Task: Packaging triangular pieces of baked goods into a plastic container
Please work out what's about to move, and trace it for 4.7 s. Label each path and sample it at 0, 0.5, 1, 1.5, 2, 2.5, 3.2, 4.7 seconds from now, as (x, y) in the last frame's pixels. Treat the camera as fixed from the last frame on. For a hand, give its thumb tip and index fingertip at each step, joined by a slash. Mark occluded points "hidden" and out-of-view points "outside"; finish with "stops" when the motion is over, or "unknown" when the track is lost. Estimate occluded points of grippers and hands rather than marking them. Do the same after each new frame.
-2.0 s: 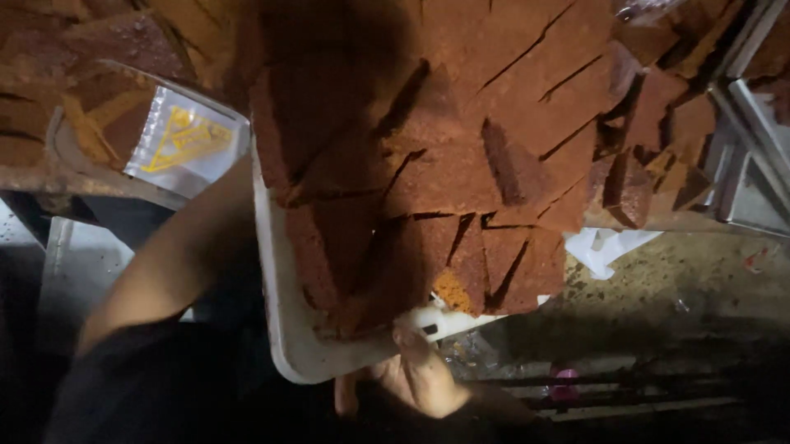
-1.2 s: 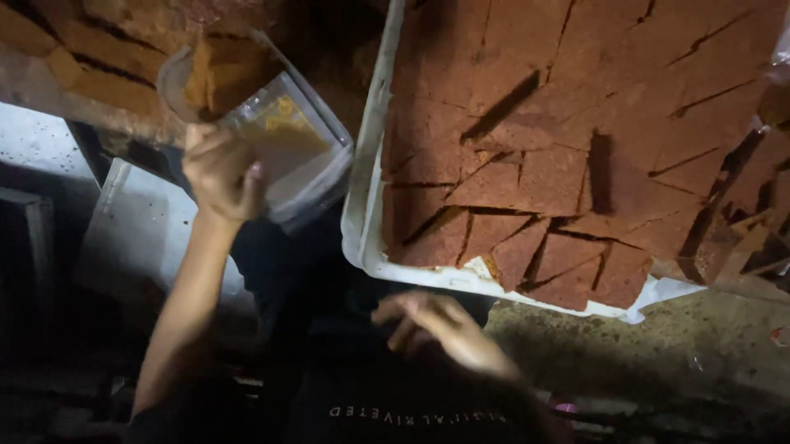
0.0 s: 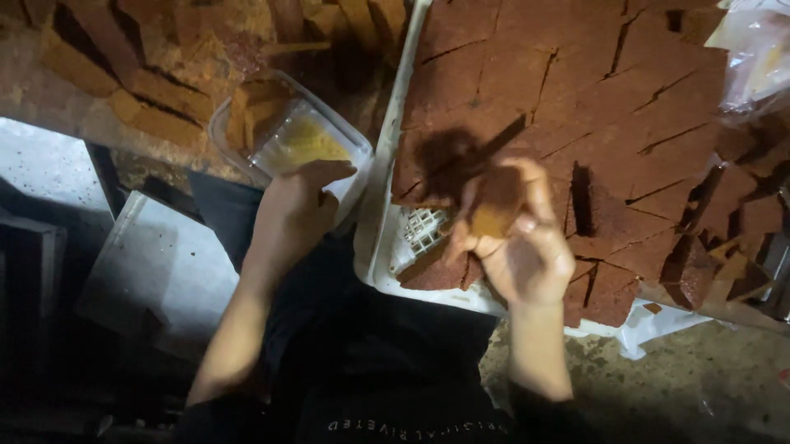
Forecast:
triangular brown cake slice: (494, 203) (379, 189) hidden hidden hidden hidden hidden hidden
triangular brown cake slice: (509, 143) (509, 143) (509, 143) (504, 141) (489, 161) (363, 186) (416, 197) hidden
triangular brown cake slice: hidden hidden (426, 161) (426, 161) (426, 161) (426, 161) hidden (449, 146)
clear printed plastic bag: (306, 146) (366, 120) hidden hidden hidden hidden hidden hidden
clear printed plastic bag: hidden (302, 150) (308, 148) (316, 146) (317, 142) (320, 107) (349, 91) hidden
left hand: (332, 195)/(354, 171) (388, 214)/(399, 184) (359, 194)/(353, 189) (359, 190)/(352, 180) (333, 185)/(326, 171) (344, 181)/(353, 129) (370, 175)/(388, 129) (338, 188)/(340, 176)
right hand: (510, 226)/(499, 164) (417, 227)/(421, 202) (570, 106)/(635, 108) (487, 155)/(527, 135) (478, 185)/(527, 143) (377, 229)/(365, 197) (448, 229)/(450, 211) (443, 177)/(464, 140)

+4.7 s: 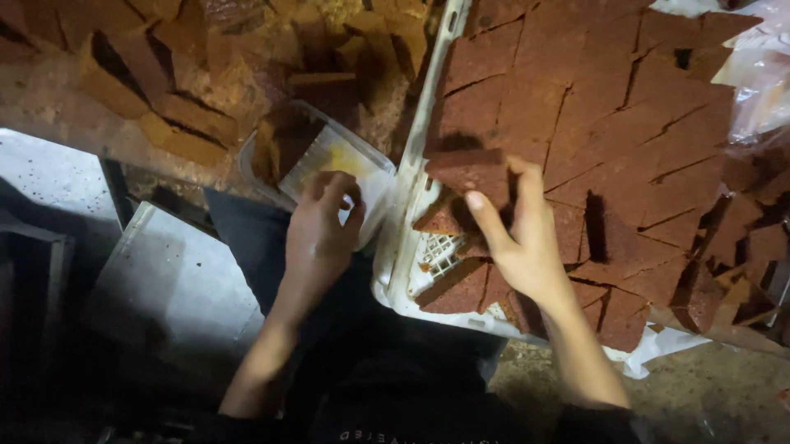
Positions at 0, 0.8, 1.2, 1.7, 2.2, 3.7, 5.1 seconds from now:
triangular brown cake slice: (469, 175) (403, 223) (442, 177) hidden hidden hidden hidden
triangular brown cake slice: (447, 217) (447, 217) (447, 217) (447, 217) (468, 203) hidden hidden
triangular brown cake slice: (464, 123) (464, 123) (464, 123) (464, 123) (464, 123) (460, 133) (401, 208)
clear printed plastic bag: (336, 169) (347, 126) (460, 197) hidden hidden hidden hidden
left hand: (357, 212)/(359, 200) (393, 198)/(402, 156) (466, 296)/(490, 271) (385, 205)/(361, 223) (352, 214)/(356, 202) (387, 198)/(350, 220) (351, 213)/(372, 162)
right hand: (464, 206)/(484, 171) (433, 249)/(418, 237) (463, 217)/(475, 196) (500, 228)/(448, 186) (462, 217)/(505, 168) (455, 162)/(465, 107) (396, 240)/(409, 208)

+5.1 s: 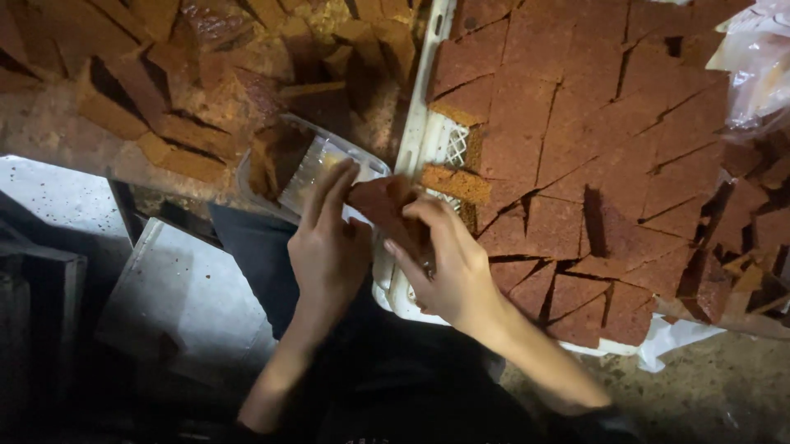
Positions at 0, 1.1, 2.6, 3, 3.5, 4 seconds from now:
triangular brown cake slice: (467, 101) (467, 101) (467, 101) (448, 78) (448, 73) (505, 167)
clear printed plastic bag: (327, 173) (496, 81) hidden hidden hidden hidden
clear printed plastic bag: hidden (323, 180) (587, 49) hidden hidden hidden
left hand: (344, 218)/(361, 168) (382, 227)/(389, 211) (384, 211)/(381, 193) (375, 198)/(353, 210) (379, 203)/(372, 196) (368, 214)/(365, 203)
right hand: (388, 244)/(399, 211) (524, 138)/(581, 128) (515, 71)/outside (448, 95)/(467, 49) (433, 117)/(473, 48) (497, 187)/(532, 146)

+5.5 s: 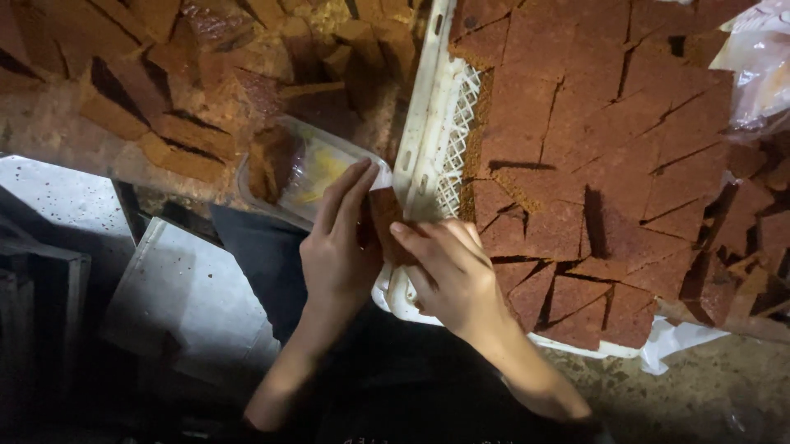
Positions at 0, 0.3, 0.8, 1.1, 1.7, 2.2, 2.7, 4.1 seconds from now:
triangular brown cake slice: (389, 224) (390, 233) (412, 224) (422, 194) hidden hidden hidden hidden
triangular brown cake slice: (528, 186) (528, 186) (528, 186) (528, 186) (528, 186) (514, 186) (423, 211) hidden
clear printed plastic bag: (323, 170) (330, 163) (366, 138) (421, 188) hidden hidden hidden hidden
clear printed plastic bag: hidden hidden (325, 182) (325, 182) (335, 184) (341, 173) (333, 175) hidden
left hand: (373, 206)/(381, 170) (380, 219)/(383, 168) (394, 209)/(394, 168) (440, 279)/(449, 253) (386, 199)/(366, 219) (352, 212)/(355, 205) (358, 215)/(367, 197) (346, 202)/(341, 212)
right hand: (406, 251)/(397, 232) (423, 259)/(405, 247) (435, 252)/(423, 238) (459, 235)/(466, 220) (542, 191)/(556, 124) (521, 193)/(552, 176) (449, 247)/(451, 210) (572, 249)/(610, 204)

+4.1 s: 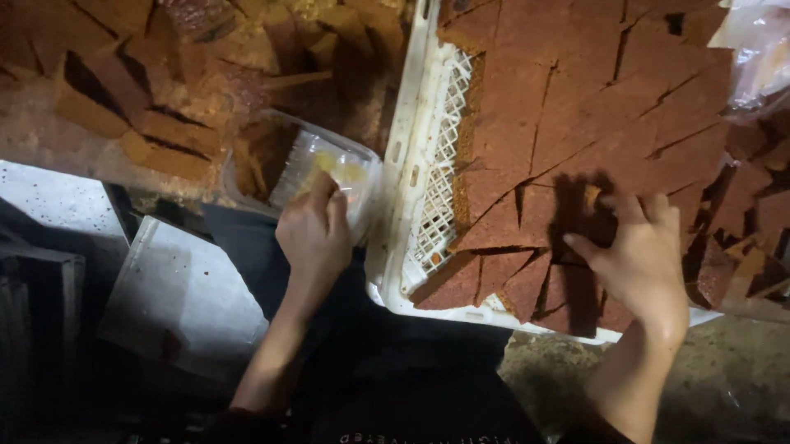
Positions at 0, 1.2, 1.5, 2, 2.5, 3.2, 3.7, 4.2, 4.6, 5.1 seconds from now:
triangular brown cake slice: (605, 216) (396, 192) hidden hidden hidden hidden hidden hidden hidden hidden
triangular brown cake slice: hidden (481, 33) (481, 33) (464, 7) (452, 17) (402, 205) hidden hidden hidden hidden
triangular brown cake slice: hidden hidden hidden hidden hidden (486, 30) (486, 30) (462, 43) (502, 142) (535, 192)
clear printed plastic bag: (327, 170) (395, 168) (492, 152) hidden hidden hidden hidden hidden hidden hidden
clear printed plastic bag: hidden (331, 184) (331, 184) (327, 170) (325, 173) (350, 121) outside hidden hidden hidden
left hand: (338, 196)/(334, 207) (420, 236)/(434, 207) (420, 252)/(423, 242) (369, 184)/(337, 221) (357, 206)/(367, 189) (398, 200)/(398, 165) (389, 210)/(394, 194) (353, 184)/(345, 205) (356, 186)/(328, 186) (366, 190)/(350, 187)
right hand: (570, 238)/(610, 192) (442, 233)/(452, 216) (536, 171)/(525, 156) (472, 21)/outside (468, 26)/outside (409, 253)/(412, 211) (563, 75)/(692, 2) (502, 53)/(478, 21) (495, 159)/(522, 107) (527, 196)/(565, 172)

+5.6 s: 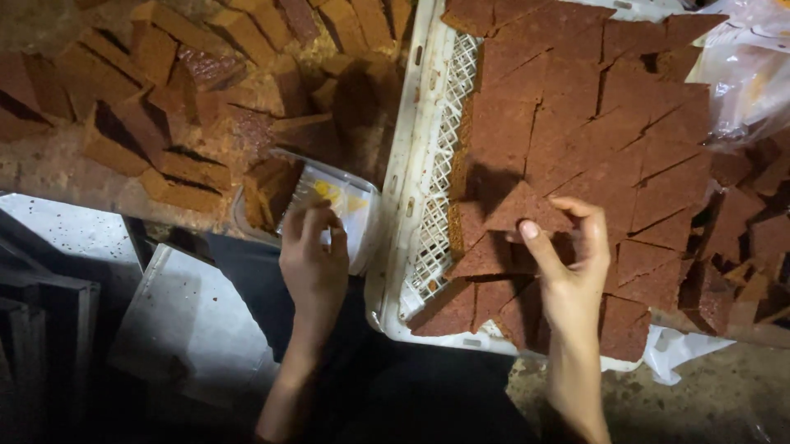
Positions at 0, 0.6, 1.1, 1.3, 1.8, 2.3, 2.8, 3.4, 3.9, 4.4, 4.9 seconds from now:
triangular brown cake slice: (527, 211) (375, 203) hidden hidden hidden hidden hidden hidden hidden hidden hidden
triangular brown cake slice: (469, 15) (469, 15) (465, 9) (459, 7) (496, 160) (488, 162) (488, 162) (488, 162) (488, 162) (488, 162) hidden
triangular brown cake slice: hidden hidden hidden hidden hidden (485, 252) (409, 218) hidden hidden hidden hidden
triangular brown cake slice: hidden hidden hidden hidden hidden (473, 211) (473, 211) (475, 208) (537, 211) (498, 188) (420, 224)
clear printed plastic bag: (331, 207) (371, 191) hidden hidden hidden hidden hidden hidden hidden hidden hidden
clear printed plastic bag: hidden (314, 208) (320, 207) (321, 205) (322, 206) (316, 205) (418, 239) hidden hidden hidden hidden
clear printed plastic bag: hidden hidden hidden hidden hidden hidden (317, 218) (327, 205) (323, 209) (324, 206) (329, 205)
left hand: (330, 224)/(337, 217) (402, 270)/(406, 262) (375, 229)/(366, 238) (354, 219)/(339, 245) (352, 237)/(366, 219) (344, 240)/(357, 212) (428, 300)/(443, 282) (374, 219)/(346, 243) (366, 231)/(340, 256) (348, 232)/(342, 229) (327, 225)/(329, 226)
right hand: (532, 225)/(558, 202) (415, 250)/(419, 202) (482, 36)/outside (453, 43)/outside (466, 195)/(520, 135) (478, 261)/(525, 227) (444, 244)/(433, 223) (490, 224)/(498, 187) (572, 210)/(541, 181) (491, 197)/(510, 164) (432, 254)/(455, 230)

